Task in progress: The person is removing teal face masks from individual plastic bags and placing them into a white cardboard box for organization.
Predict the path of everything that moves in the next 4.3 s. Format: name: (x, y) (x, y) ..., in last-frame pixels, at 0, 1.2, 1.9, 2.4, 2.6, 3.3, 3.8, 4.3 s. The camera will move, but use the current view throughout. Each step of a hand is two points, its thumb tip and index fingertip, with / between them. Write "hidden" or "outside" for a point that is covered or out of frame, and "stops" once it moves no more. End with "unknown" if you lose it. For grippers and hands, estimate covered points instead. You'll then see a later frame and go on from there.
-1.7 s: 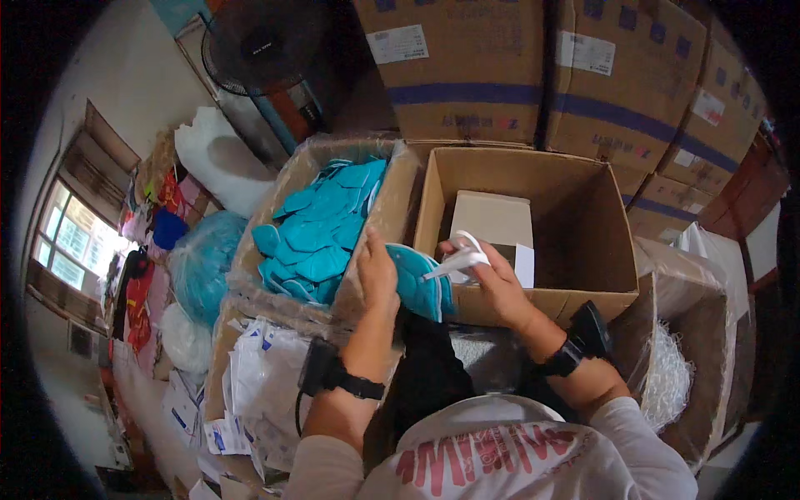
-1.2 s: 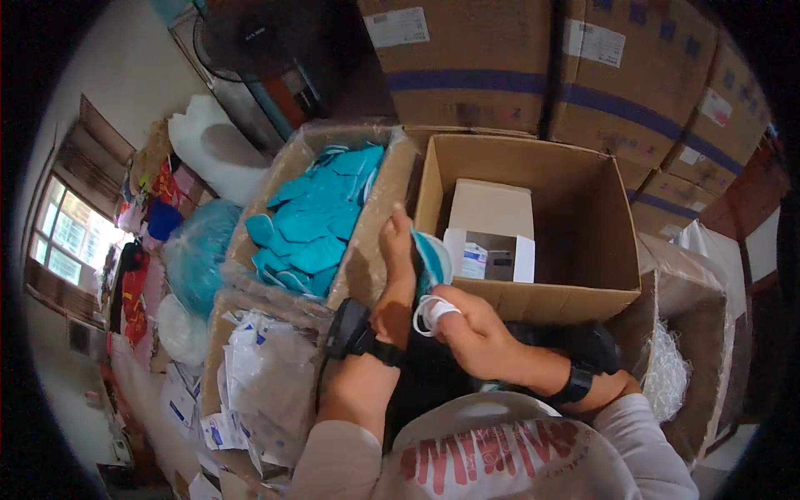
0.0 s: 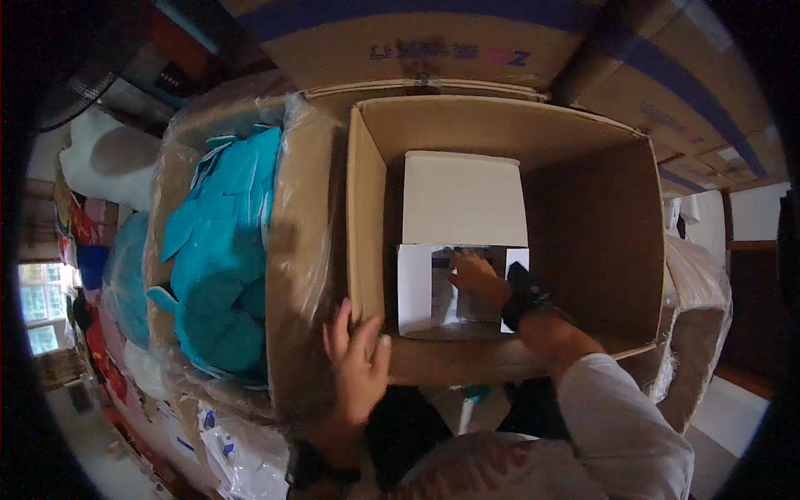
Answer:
white printed plastic mask bags: (455, 287) (456, 284) (475, 344) outside outside outside outside outside
left hand: (387, 341)/(377, 321) (388, 333)/(386, 324) (400, 325)/(385, 308) (504, 457)/(491, 440) outside/(488, 490) (473, 449)/(476, 444) (469, 493)/(463, 481) (466, 494)/(461, 486)
right hand: (454, 277)/(452, 259) (465, 277)/(464, 262) (507, 296)/(510, 282) (538, 459)/(546, 424) outside/(511, 468) (493, 470)/(498, 459) (500, 493)/(515, 481) outside/(494, 488)

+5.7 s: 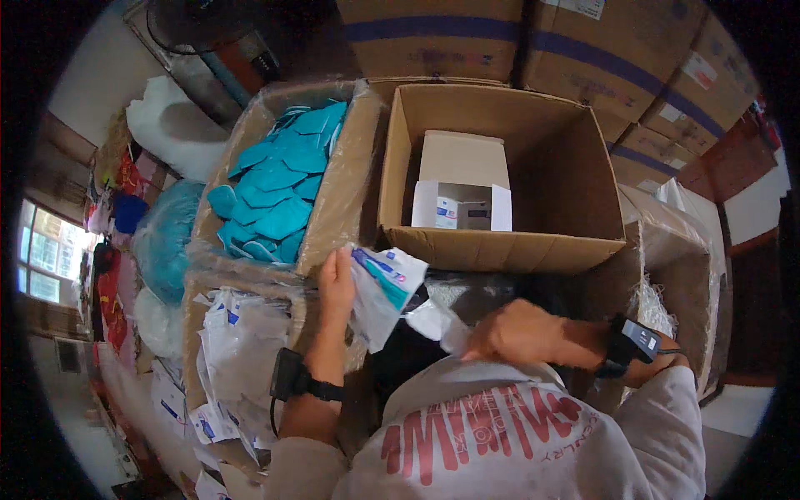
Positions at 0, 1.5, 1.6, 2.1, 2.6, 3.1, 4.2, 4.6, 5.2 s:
white printed plastic mask bags: (385, 290) (409, 310) (407, 311) (373, 301) (371, 310) (231, 332) (243, 343) stops
stack of teal face masks: (385, 282) (504, 329) (505, 330) (464, 338) (465, 342) (403, 144) (458, 295) (494, 268) (456, 247)
white elastic straps: hidden hidden hidden hidden hidden (422, 273) (413, 245) (470, 319) (475, 314)
left hand: (342, 249)/(352, 259) (407, 274)/(397, 269) (414, 268)/(405, 266) (335, 226)/(350, 239) (347, 254)/(348, 264) (177, 338)/(173, 334) (366, 296)/(357, 242) (460, 233)/(461, 223) (432, 244)/(429, 223)
right hand: (478, 356)/(486, 342) (447, 305)/(461, 295) (447, 311)/(457, 298) (461, 330)/(455, 314) (403, 305)/(406, 296) (466, 137)/(441, 152) (469, 276)/(474, 275) (514, 251)/(503, 219) (504, 215)/(501, 185)

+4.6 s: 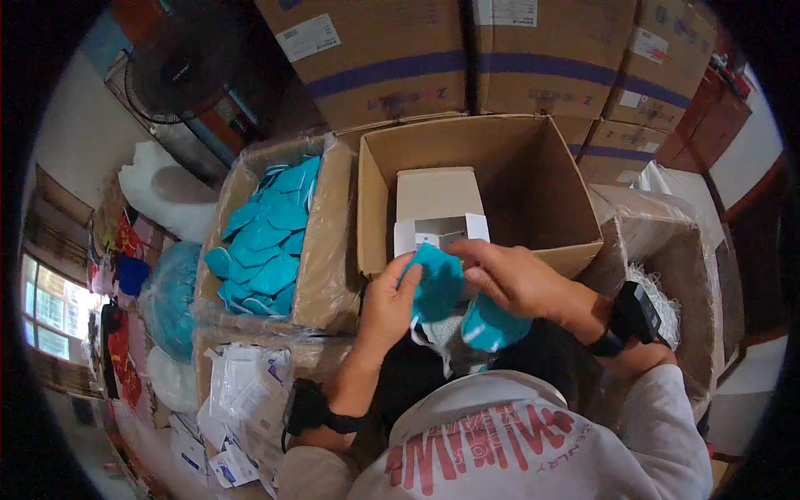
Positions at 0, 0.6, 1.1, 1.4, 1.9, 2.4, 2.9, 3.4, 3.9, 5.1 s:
stack of teal face masks: (456, 297) (422, 283) (424, 293) (426, 300) (375, 279) (298, 246) (348, 245) (268, 251) (379, 388) (366, 358)
white elastic straps: (440, 346) (448, 341) (446, 335) (444, 331) (410, 288) (367, 288) (382, 288) (365, 266) (416, 323) (381, 365)
left hand: (422, 270)/(425, 260) (397, 284)/(395, 265) (457, 264)/(451, 231) (433, 240)/(429, 239) (340, 211)/(365, 220) (247, 195)/(275, 211) (319, 184)/(317, 199) (226, 191)/(237, 210) (425, 352)/(429, 341) (358, 300)/(368, 317)
right hand: (466, 280)/(452, 252) (454, 248)/(450, 220) (442, 271)/(442, 262) (442, 295)/(418, 263) (431, 270)/(411, 270) (435, 304)/(431, 299) (384, 295)/(369, 255) (438, 285)/(434, 307) (425, 305)/(423, 308) (536, 263)/(537, 280)

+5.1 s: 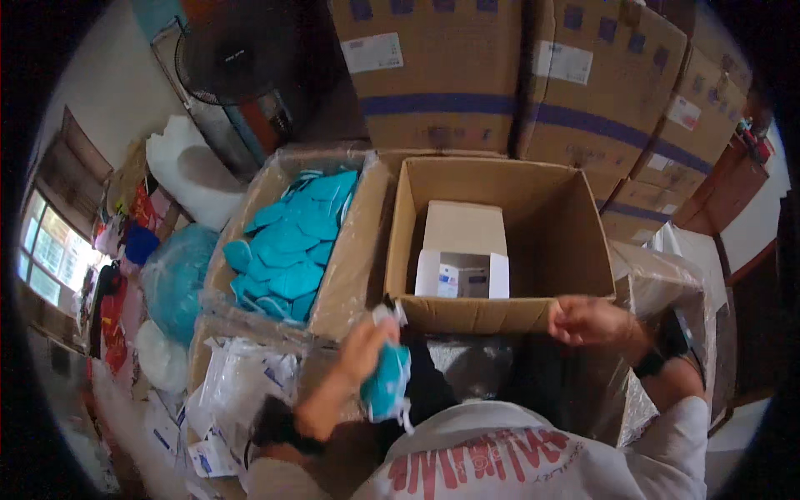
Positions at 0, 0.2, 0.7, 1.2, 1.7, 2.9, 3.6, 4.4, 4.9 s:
stack of teal face masks: (386, 379) (378, 325) (365, 270) (334, 306) (397, 385) (402, 451) (401, 431) (396, 343) (407, 339)
white elastic straps: (400, 387) (397, 338) (416, 334) (399, 342) (423, 331) (434, 408) (411, 384) (428, 372) (429, 380)
left hand: (388, 323)/(395, 340) (356, 231)/(372, 264) (338, 166)/(347, 198) (352, 248)/(349, 249) (431, 347)/(430, 355) (446, 428)/(433, 438) (413, 402)/(417, 410) (391, 276)/(398, 302) (390, 271)/(402, 297)
right hand: (560, 311)/(557, 326) (511, 249)/(502, 268) (429, 320)/(402, 356) (441, 338)/(443, 352) (443, 337)/(438, 335) (485, 421)/(490, 418) (575, 360)/(577, 369) (426, 361)/(410, 348) (419, 355)/(422, 348)

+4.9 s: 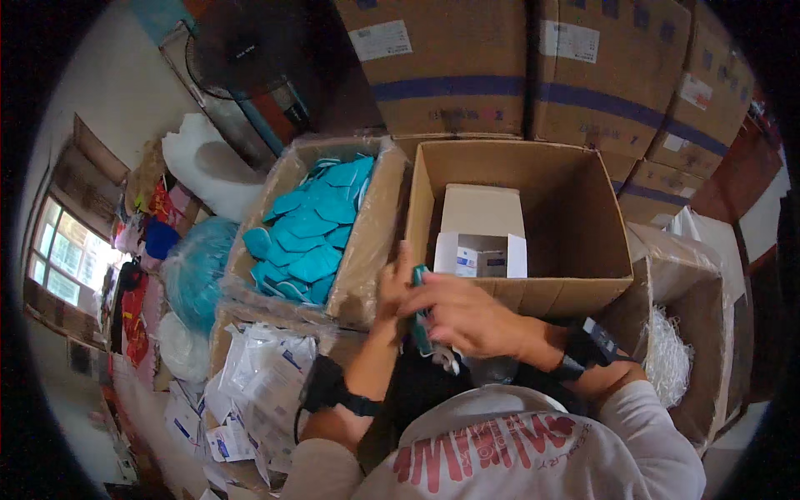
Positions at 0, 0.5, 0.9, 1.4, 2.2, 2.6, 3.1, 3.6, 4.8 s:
stack of teal face masks: (421, 312) (417, 261) (429, 254) (423, 257) (393, 252) (398, 257) (406, 221) (288, 238) (299, 232)
white elastic straps: (444, 356) (450, 326) (456, 297) (462, 290) (423, 298) (387, 294) (467, 368) (663, 315) hidden
left hand: (405, 247)/(418, 275) (409, 194)/(401, 221) (388, 179)/(414, 218) (409, 199)/(407, 228) (337, 209)/(370, 216) (372, 238)/(399, 238) (363, 208)/(392, 196) (268, 220)/(264, 232) (415, 280)/(409, 272)
right hand: (431, 325)/(435, 319) (376, 357)/(392, 352) (468, 239)/(454, 264) (390, 331)/(399, 322) (416, 290)/(410, 286) (396, 306)/(396, 295) (448, 343)/(449, 334) (668, 316)/(675, 313) (473, 269)/(473, 265)

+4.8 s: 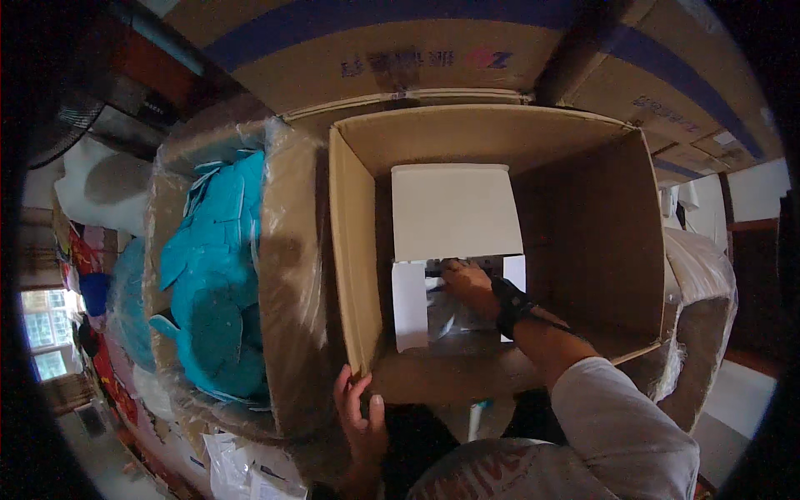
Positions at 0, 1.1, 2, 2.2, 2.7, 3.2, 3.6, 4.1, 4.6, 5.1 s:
white printed plastic mask bags: (452, 294) outside outside outside outside outside outside outside (319, 494) outside
left hand: (377, 399)/(365, 380) outside/(447, 497) (362, 486)/(357, 472) outside/(384, 498) (355, 498)/(352, 487) outside outside outside outside/(251, 493) outside
right hand: (446, 287)/(445, 277) outside/(488, 476) outside/(493, 484) outside outside outside outside outside outside outside

